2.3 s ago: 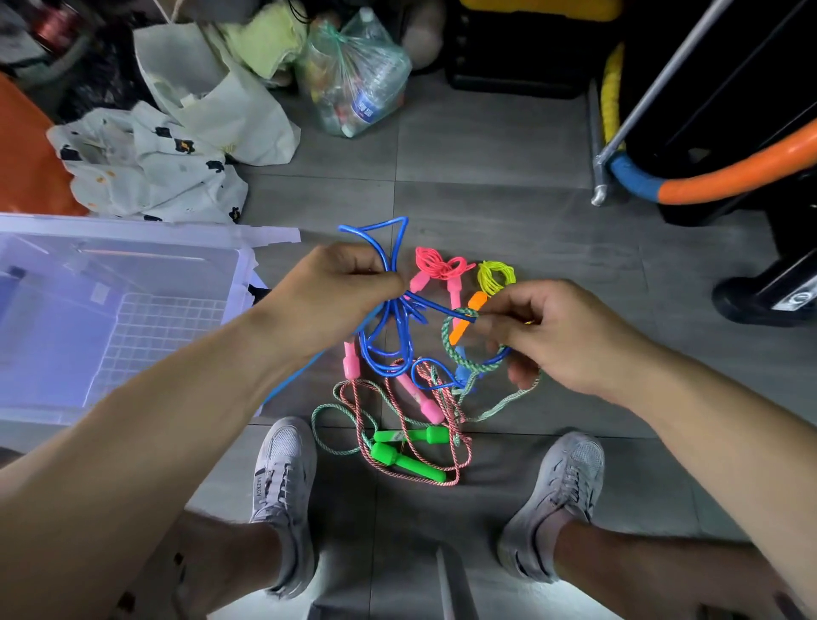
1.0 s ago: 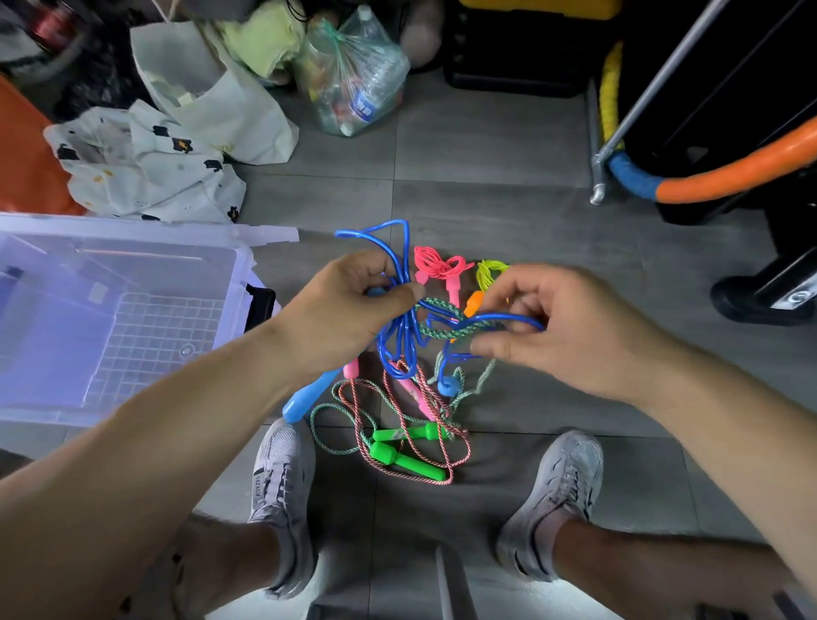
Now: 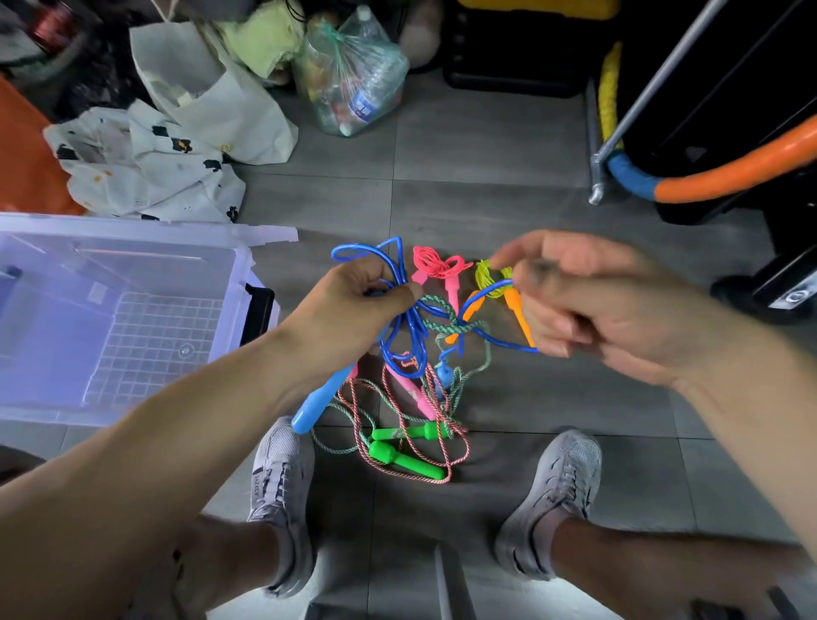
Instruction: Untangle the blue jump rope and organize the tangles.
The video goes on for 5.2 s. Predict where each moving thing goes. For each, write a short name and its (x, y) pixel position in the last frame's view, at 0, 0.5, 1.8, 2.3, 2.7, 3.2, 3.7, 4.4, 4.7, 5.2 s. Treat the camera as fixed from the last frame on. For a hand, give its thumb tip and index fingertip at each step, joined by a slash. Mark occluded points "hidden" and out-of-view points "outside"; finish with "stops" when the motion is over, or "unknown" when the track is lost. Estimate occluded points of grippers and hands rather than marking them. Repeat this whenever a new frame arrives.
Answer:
blue jump rope: (401, 320) (415, 317) (423, 340) (423, 373) (414, 344) (408, 355) (401, 324) (405, 344) (401, 335) (387, 345)
green-handled jump rope with braided cord: (424, 407) (428, 410) (411, 423) (417, 428) (423, 424) (418, 414) (413, 408) (417, 416) (417, 415) (411, 428)
left hand: (417, 286)/(391, 308) (427, 317)/(433, 319) (448, 309)/(454, 319) (454, 361)/(473, 360) (452, 322)/(448, 325) (441, 333)/(463, 332) (434, 299)/(451, 294) (436, 341)/(421, 344) (424, 316)/(409, 327) (406, 334)/(398, 339)
right hand: (502, 297)/(500, 294) (526, 244)/(508, 282) (462, 319)/(449, 301) (583, 182)/(572, 197) (497, 293)/(483, 216) (492, 273)/(486, 280) (527, 239)/(527, 258) (533, 252)/(536, 272) (505, 286)/(511, 302) (535, 268)/(536, 285)

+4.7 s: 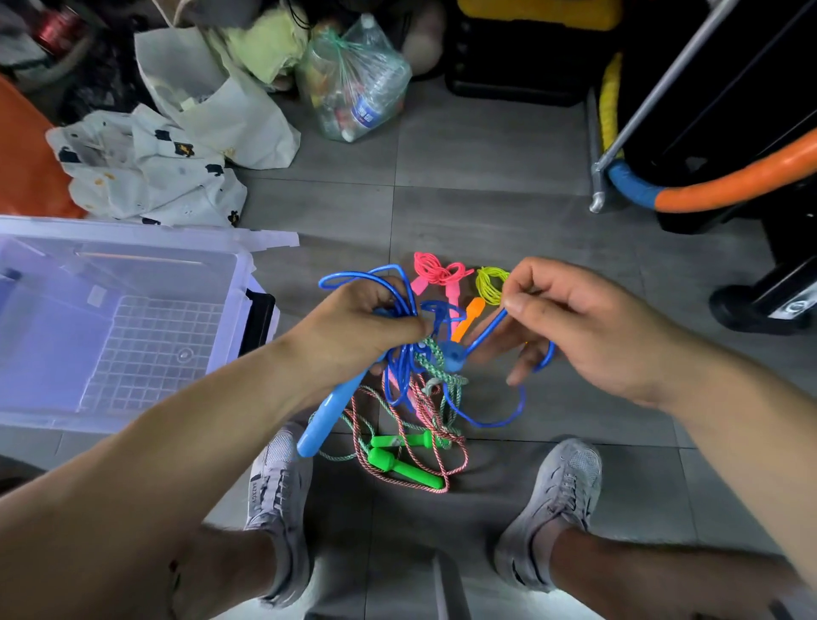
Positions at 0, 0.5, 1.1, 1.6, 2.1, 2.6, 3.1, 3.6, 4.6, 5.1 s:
blue jump rope: (403, 345) (389, 354) (389, 332) (396, 297) (394, 293) (386, 267) (407, 346) (411, 361) (398, 341) (404, 365)
green-handled jump rope with braided cord: (419, 427) (412, 440) (412, 440) (415, 429) (414, 431) (410, 428) (422, 411) (428, 406) (422, 405) (414, 431)
left hand: (427, 325)/(411, 336) (408, 344)/(400, 348) (415, 303)/(409, 301) (393, 244)/(393, 249) (395, 237)/(396, 241) (371, 208)/(369, 208) (428, 354)/(426, 344) (456, 334)/(453, 341) (419, 299)/(422, 299) (439, 321)/(440, 328)
right hand: (508, 297)/(515, 314) (538, 279)/(540, 297) (471, 385)/(470, 348) (433, 384)/(427, 345) (435, 386)/(430, 320) (431, 377)/(452, 379) (458, 348)/(464, 367) (465, 335)/(474, 335) (481, 371)/(489, 382) (414, 366)/(422, 352)

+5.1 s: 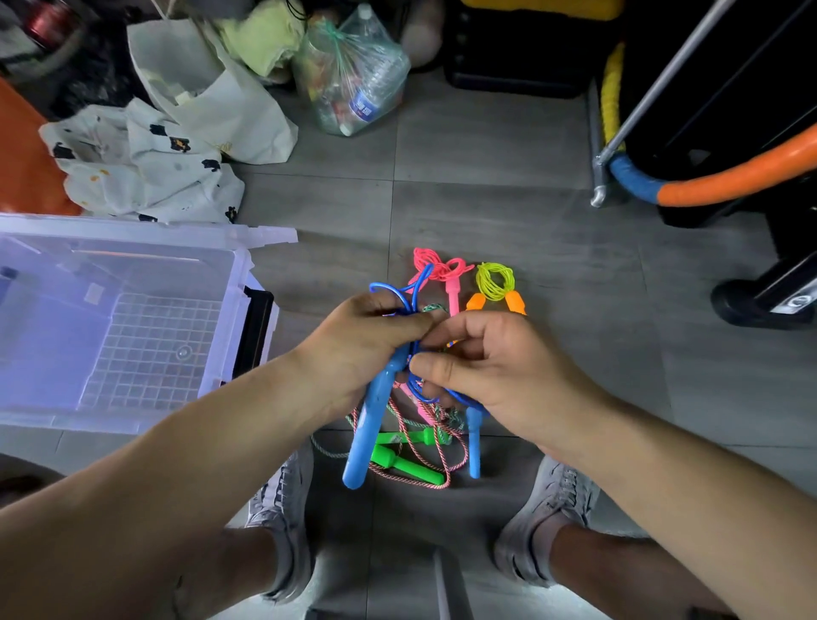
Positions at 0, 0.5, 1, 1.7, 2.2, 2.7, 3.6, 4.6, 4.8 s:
blue jump rope: (403, 364) (396, 359) (403, 362) (403, 356) (402, 351) (396, 342) (409, 350) (405, 365) (402, 369)
left hand: (439, 319)/(439, 326) (416, 307)/(415, 311) (413, 289)/(414, 291) (436, 314)/(441, 310) (415, 294)/(409, 297) (401, 281)/(398, 294) (434, 303)/(438, 324) (392, 313)/(380, 339) (390, 322)/(365, 341)
right hand: (414, 365)/(421, 351) (428, 459)/(419, 445) (427, 410)/(429, 400) (421, 362)/(437, 357) (447, 360)/(440, 390) (496, 359)/(506, 392) (444, 379)/(491, 403) (541, 231)/(543, 294) (544, 241)/(548, 291)

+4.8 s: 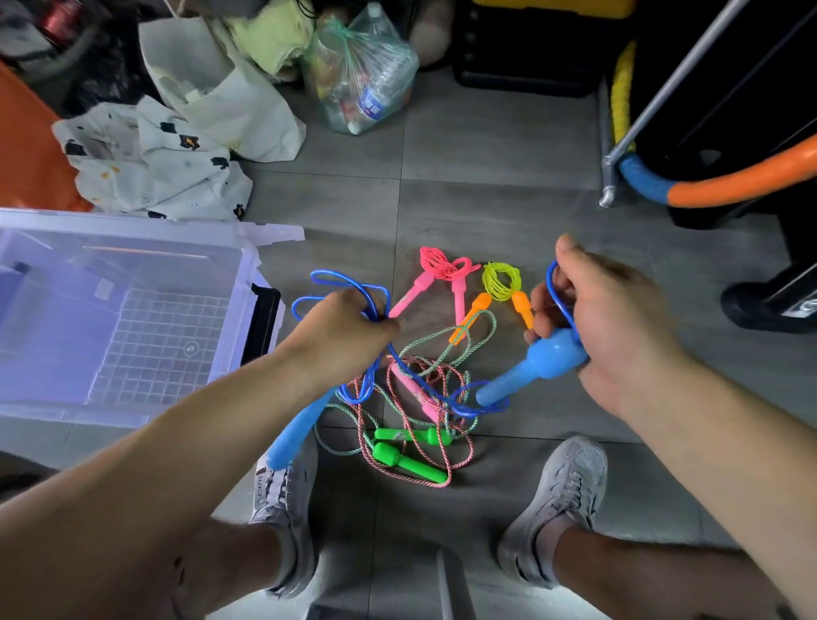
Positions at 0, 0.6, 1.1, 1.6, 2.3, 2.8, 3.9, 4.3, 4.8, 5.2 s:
blue jump rope: (408, 368) (400, 382) (408, 360) (361, 310) (407, 323) (402, 352) (416, 360) (431, 337) (444, 340) (461, 315)
left hand: (397, 321)/(372, 340) (420, 357)/(401, 362) (417, 313)/(430, 308) (316, 240)/(322, 231) (349, 319)/(365, 310) (376, 275)/(399, 309) (426, 292)/(428, 331) (426, 332)/(442, 321) (425, 348)/(409, 341) (416, 318)/(405, 328)
right hand: (554, 241)/(557, 293) (457, 378)/(464, 346) (418, 367)/(423, 291) (484, 365)/(508, 362) (479, 284)/(481, 291) (437, 343)/(442, 341) (452, 316)/(438, 318) (482, 257)/(491, 283) (459, 291)/(476, 267) (506, 272)/(501, 284)

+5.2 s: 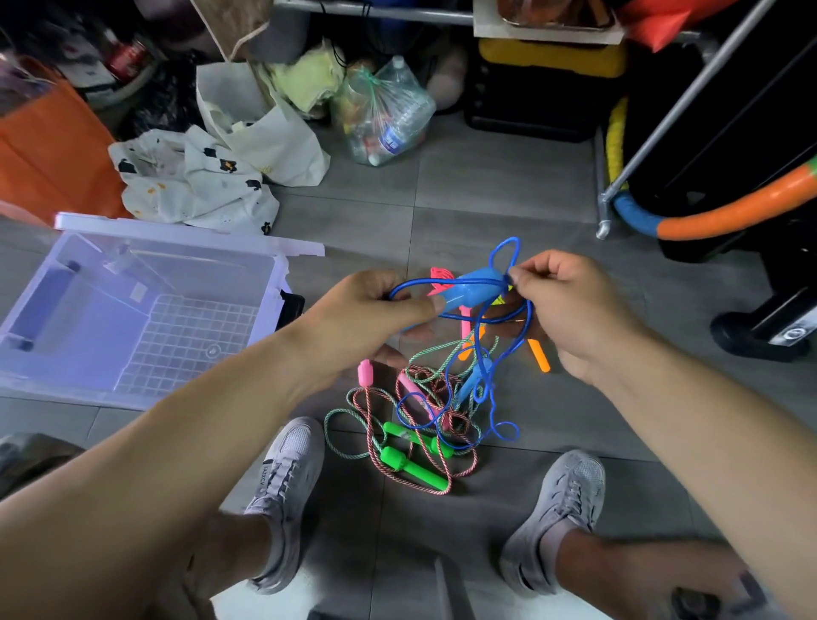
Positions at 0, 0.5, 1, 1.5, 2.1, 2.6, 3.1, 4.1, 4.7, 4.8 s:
blue jump rope: (475, 307) (467, 308) (473, 296) (490, 310) (443, 323) (436, 337) (438, 318) (424, 356) (422, 327) (418, 325)
left hand: (439, 304)/(428, 315) (423, 297)/(409, 294) (426, 263)/(442, 269) (378, 229)/(379, 258) (402, 225)/(425, 236) (370, 221)/(394, 213) (391, 267)/(410, 272) (431, 292)/(423, 322) (383, 219)/(414, 209) (359, 200)/(386, 188)
right hand: (512, 275)/(509, 284) (487, 285)/(479, 284) (494, 278)/(479, 281) (528, 293)/(519, 300) (454, 317)/(449, 326) (483, 334)/(497, 355) (505, 294)/(495, 312) (478, 275)/(477, 284) (484, 296)/(488, 325) (475, 319)/(486, 334)

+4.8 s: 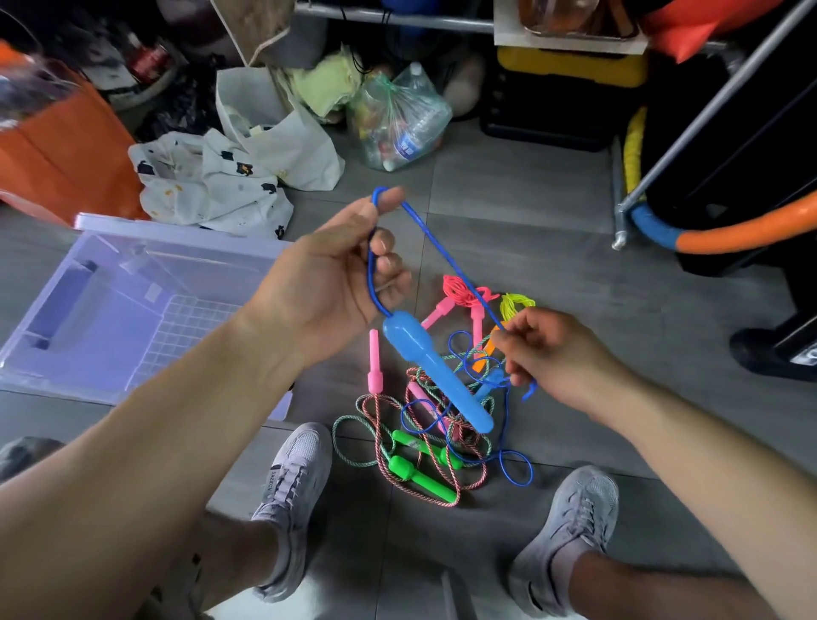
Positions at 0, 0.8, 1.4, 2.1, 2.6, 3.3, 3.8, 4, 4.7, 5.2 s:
blue jump rope: (437, 339) (453, 376) (453, 376) (419, 341) (465, 399) (436, 335) (462, 388) (468, 382) (429, 324) (482, 387)
left hand: (382, 212)/(409, 199) (479, 357)/(512, 340) (477, 348)/(520, 338) (421, 270)/(431, 219) (485, 372)/(529, 349) (428, 258)/(457, 224) (480, 359)/(516, 339) (485, 350)/(522, 335) (444, 274)/(452, 221) (506, 484)/(510, 391)
right hand: (494, 333)/(504, 349) (512, 343)/(508, 315) (505, 285)/(545, 282) (457, 401)/(475, 409) (508, 335)/(513, 325) (479, 340)/(464, 367) (500, 317)/(518, 317) (519, 287)/(531, 295) (462, 391)/(500, 409) (524, 346)/(560, 347)

